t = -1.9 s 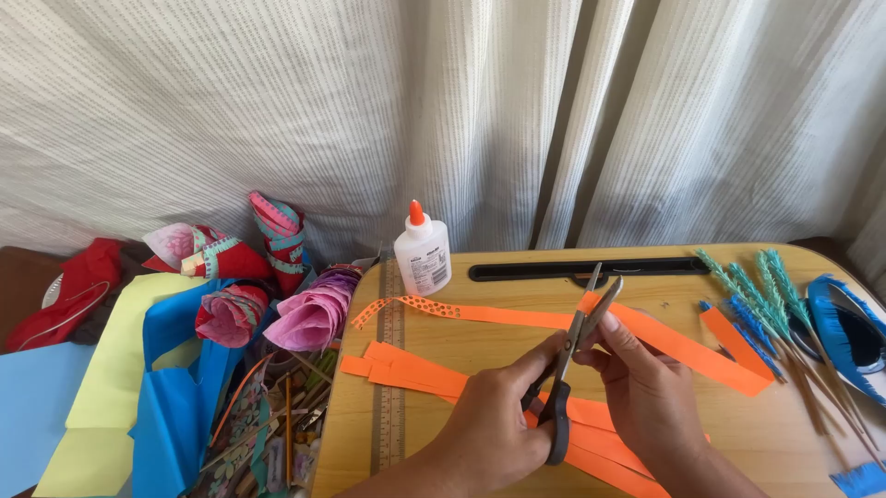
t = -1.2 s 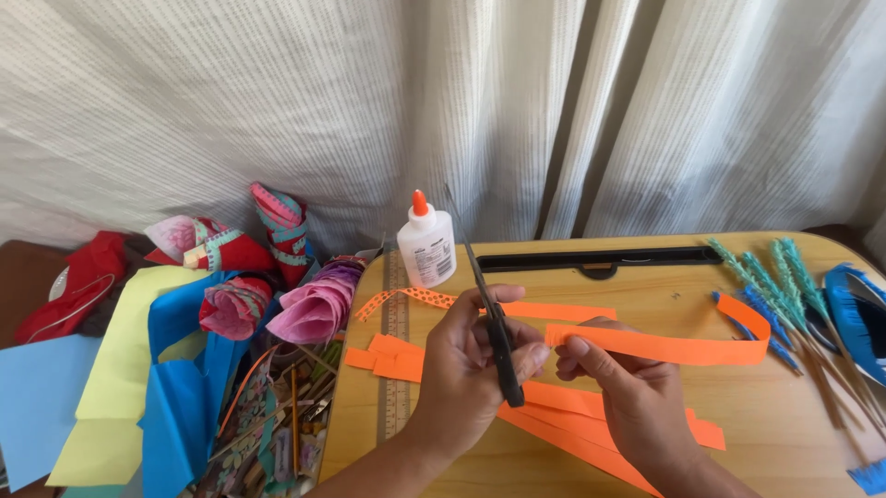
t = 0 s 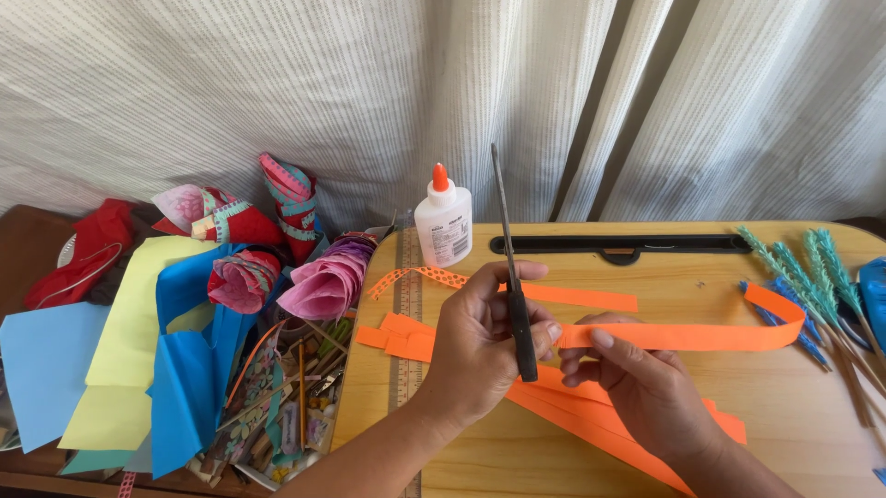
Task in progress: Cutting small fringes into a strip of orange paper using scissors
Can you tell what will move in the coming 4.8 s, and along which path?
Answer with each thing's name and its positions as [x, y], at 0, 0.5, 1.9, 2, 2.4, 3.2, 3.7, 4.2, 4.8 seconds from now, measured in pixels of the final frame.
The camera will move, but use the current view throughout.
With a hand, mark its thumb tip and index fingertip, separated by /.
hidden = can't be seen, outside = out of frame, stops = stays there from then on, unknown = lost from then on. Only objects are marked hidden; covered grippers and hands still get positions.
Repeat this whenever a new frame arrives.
black-handled scissors: [515, 284] [563, 303] [607, 324] stops
orange paper strip with fringed end: [709, 338] [745, 337] stops
left hand: [557, 330]/[545, 280] [585, 380]/[579, 297] [574, 396]/[608, 312] [572, 396]/[606, 309] [568, 395]/[601, 306] [576, 394]/[608, 310] [570, 394]/[602, 307] [570, 384]/[596, 307] [573, 385]/[603, 309]
right hand: [601, 334]/[568, 348] [646, 299]/[634, 298] [643, 297]/[625, 296] [644, 298]/[626, 299] [641, 296]/[626, 296] stops

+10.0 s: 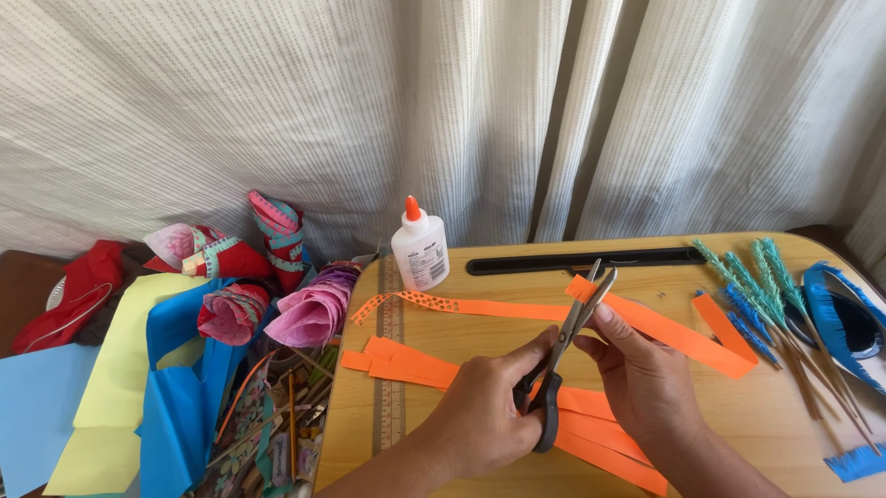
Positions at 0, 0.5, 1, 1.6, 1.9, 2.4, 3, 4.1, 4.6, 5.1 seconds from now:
left hand: [537, 405]/[570, 329] [531, 409]/[550, 322] [534, 399]/[553, 326] [533, 404]/[557, 326] [541, 401]/[571, 330] [538, 409]/[569, 331] [538, 409]/[566, 329] [541, 403]/[568, 329] [541, 408]/[567, 332] [538, 411]/[559, 330]

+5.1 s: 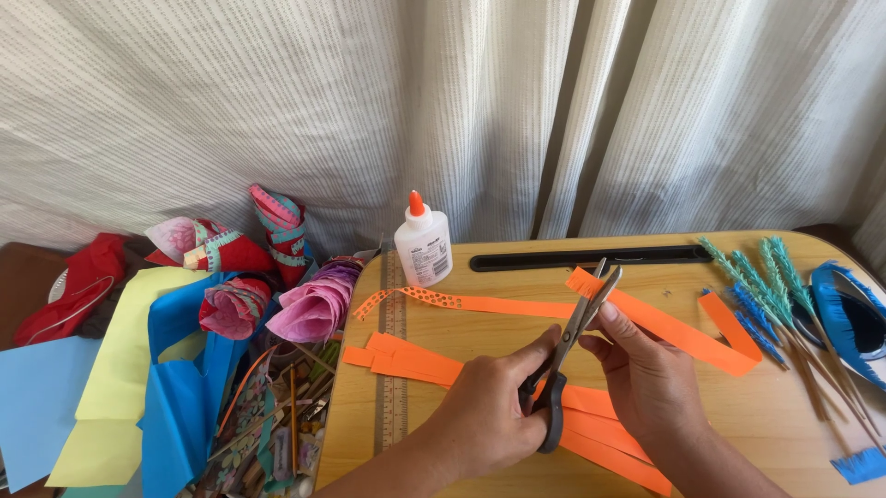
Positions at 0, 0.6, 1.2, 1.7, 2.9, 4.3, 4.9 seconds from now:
right hand: [606, 308]/[592, 313] [604, 312]/[621, 269] [608, 309]/[605, 308] [612, 303]/[605, 309] [605, 307]/[592, 314] stops

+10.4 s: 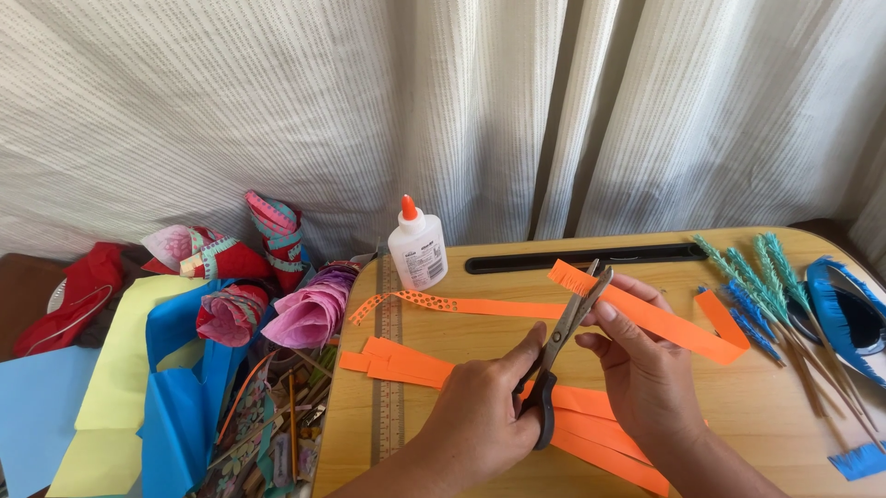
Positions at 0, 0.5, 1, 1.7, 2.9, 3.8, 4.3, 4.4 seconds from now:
right hand: [602, 308]/[605, 279] [604, 306]/[592, 318] stops

